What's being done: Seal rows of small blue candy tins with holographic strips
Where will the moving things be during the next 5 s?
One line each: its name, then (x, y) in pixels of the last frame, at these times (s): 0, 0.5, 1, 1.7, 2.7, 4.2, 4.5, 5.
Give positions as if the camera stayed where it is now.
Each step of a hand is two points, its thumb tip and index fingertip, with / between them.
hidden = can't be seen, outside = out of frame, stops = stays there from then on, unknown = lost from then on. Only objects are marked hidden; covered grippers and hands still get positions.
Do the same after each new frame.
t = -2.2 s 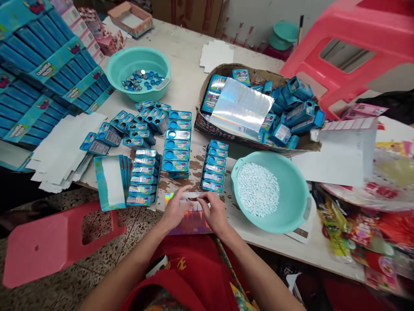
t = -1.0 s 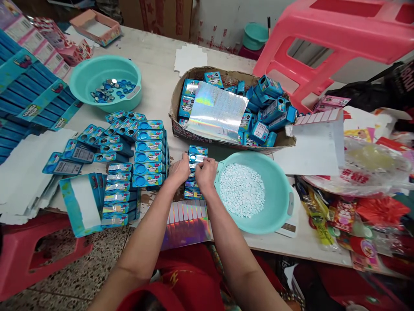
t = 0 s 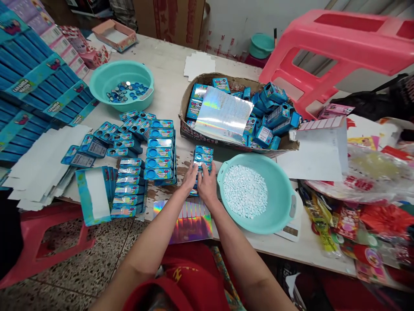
holographic sticker sheet: (186, 221) (186, 221) (181, 226) (179, 227) (188, 222) (184, 224) stops
holographic strip: hidden hidden hidden (168, 215) (204, 160) stops
holographic strip: hidden hidden hidden hidden hidden (159, 209) (159, 207) (179, 202)
left hand: (196, 164)/(196, 161) (191, 186)/(192, 180) (159, 206)/(160, 205) (157, 204)/(161, 203) (194, 159)/(195, 155) (156, 206)/(159, 203) (154, 205)/(158, 200) (176, 203)/(179, 197)
right hand: (201, 173)/(203, 165) (198, 179)/(202, 170) (177, 208)/(173, 199) (169, 211)/(170, 214) (207, 160)/(206, 162) (160, 214)/(160, 201) (161, 216)/(159, 212) (183, 202)/(183, 205)

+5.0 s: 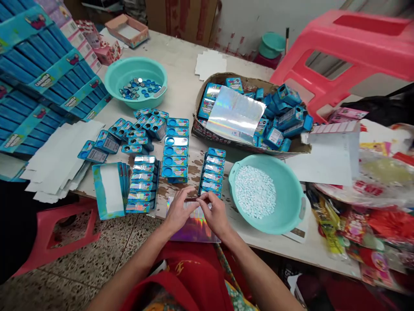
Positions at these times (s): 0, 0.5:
holographic strip: (195, 200) (219, 154)
left hand: (193, 200)/(194, 194) (209, 152)/(210, 149)
right hand: (200, 199)/(200, 203) (223, 155)/(223, 158)

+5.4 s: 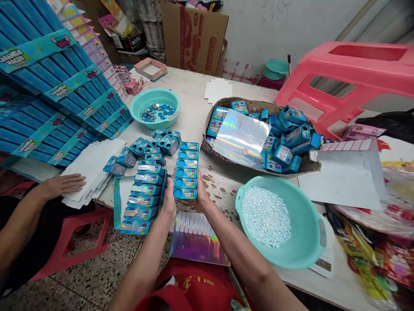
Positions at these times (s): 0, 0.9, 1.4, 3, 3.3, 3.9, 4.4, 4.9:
holographic sticker sheet: (197, 239) (197, 239) (197, 239) (218, 245) (223, 247) (217, 258) (216, 286) outside
stacked rows of blue candy tins: (187, 172) (202, 174) (212, 178) stops
teal basin of white candies: (280, 221) (280, 221) (280, 221) (281, 144) stops
left hand: (168, 175)/(180, 169) (193, 183)/(199, 180) (191, 197)/(192, 193) (207, 224)/(206, 227) (213, 229)/(212, 230) (201, 237)/(200, 238) (217, 292)/(216, 253) outside/(237, 288)

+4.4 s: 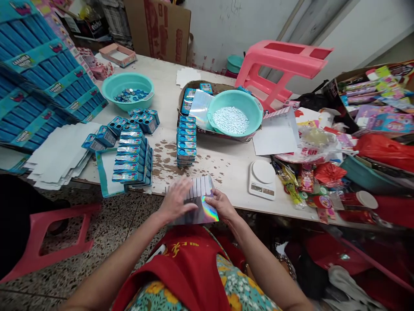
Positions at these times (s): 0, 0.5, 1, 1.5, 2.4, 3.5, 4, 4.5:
holographic sticker sheet: (194, 201) (200, 213) (203, 209) (205, 221) (194, 221) (214, 163) stops
stacked rows of blue candy tins: (187, 140) (187, 140) (187, 140) (187, 140) (187, 140) (183, 139) (189, 147) (198, 146)
left hand: (195, 203)/(193, 182) (206, 210)/(207, 195) (178, 196)/(170, 182) (176, 203)/(176, 202) (175, 199)/(174, 202) (174, 130)/(181, 133) (185, 138)/(193, 141) (185, 158)/(185, 162)
right hand: (206, 200)/(208, 194) (214, 201)/(220, 196) (235, 206)/(244, 196) (235, 215)/(236, 208) (216, 204)/(213, 202) unknown

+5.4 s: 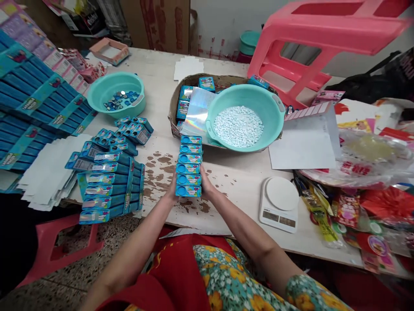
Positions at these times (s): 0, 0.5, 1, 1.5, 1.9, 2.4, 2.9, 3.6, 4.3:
holographic sticker sheet: (188, 232) (188, 232) (188, 232) (211, 222) (210, 218) (208, 218) (212, 222) (164, 260) outside
left hand: (179, 167)/(189, 165) (165, 163)/(176, 159) (167, 163)/(172, 162) (213, 212)/(211, 216) (215, 204)/(210, 211) (214, 203)/(209, 210) (213, 209)/(208, 214) (153, 241)/(158, 241) outside

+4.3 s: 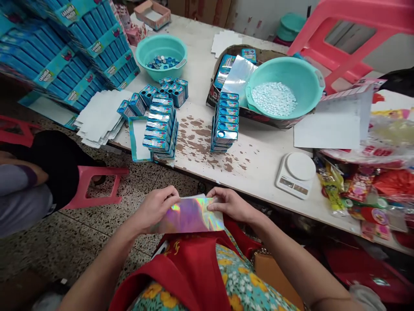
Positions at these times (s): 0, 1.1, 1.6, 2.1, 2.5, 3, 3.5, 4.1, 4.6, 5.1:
holographic sticker sheet: (191, 214) (225, 192) (228, 182) (227, 180) (227, 181) (223, 182) (221, 181) (219, 176) (225, 166) (224, 166)
left hand: (181, 196)/(181, 200) (230, 190)/(224, 188) (237, 177)/(228, 181) (218, 171)/(213, 171) (225, 174)/(217, 177) (218, 176)/(210, 178) (199, 170)/(191, 177) (207, 166)/(202, 171) (209, 154)/(206, 155) (246, 157)/(241, 162)
right hand: (207, 209)/(206, 203) (243, 186)/(242, 189) (240, 178)/(239, 176) (244, 175)/(244, 178) (242, 173)/(242, 177) (227, 173)/(228, 176) (232, 171)/(233, 175) (237, 174)/(237, 166) (247, 161)/(249, 165) (253, 157)/(248, 162)

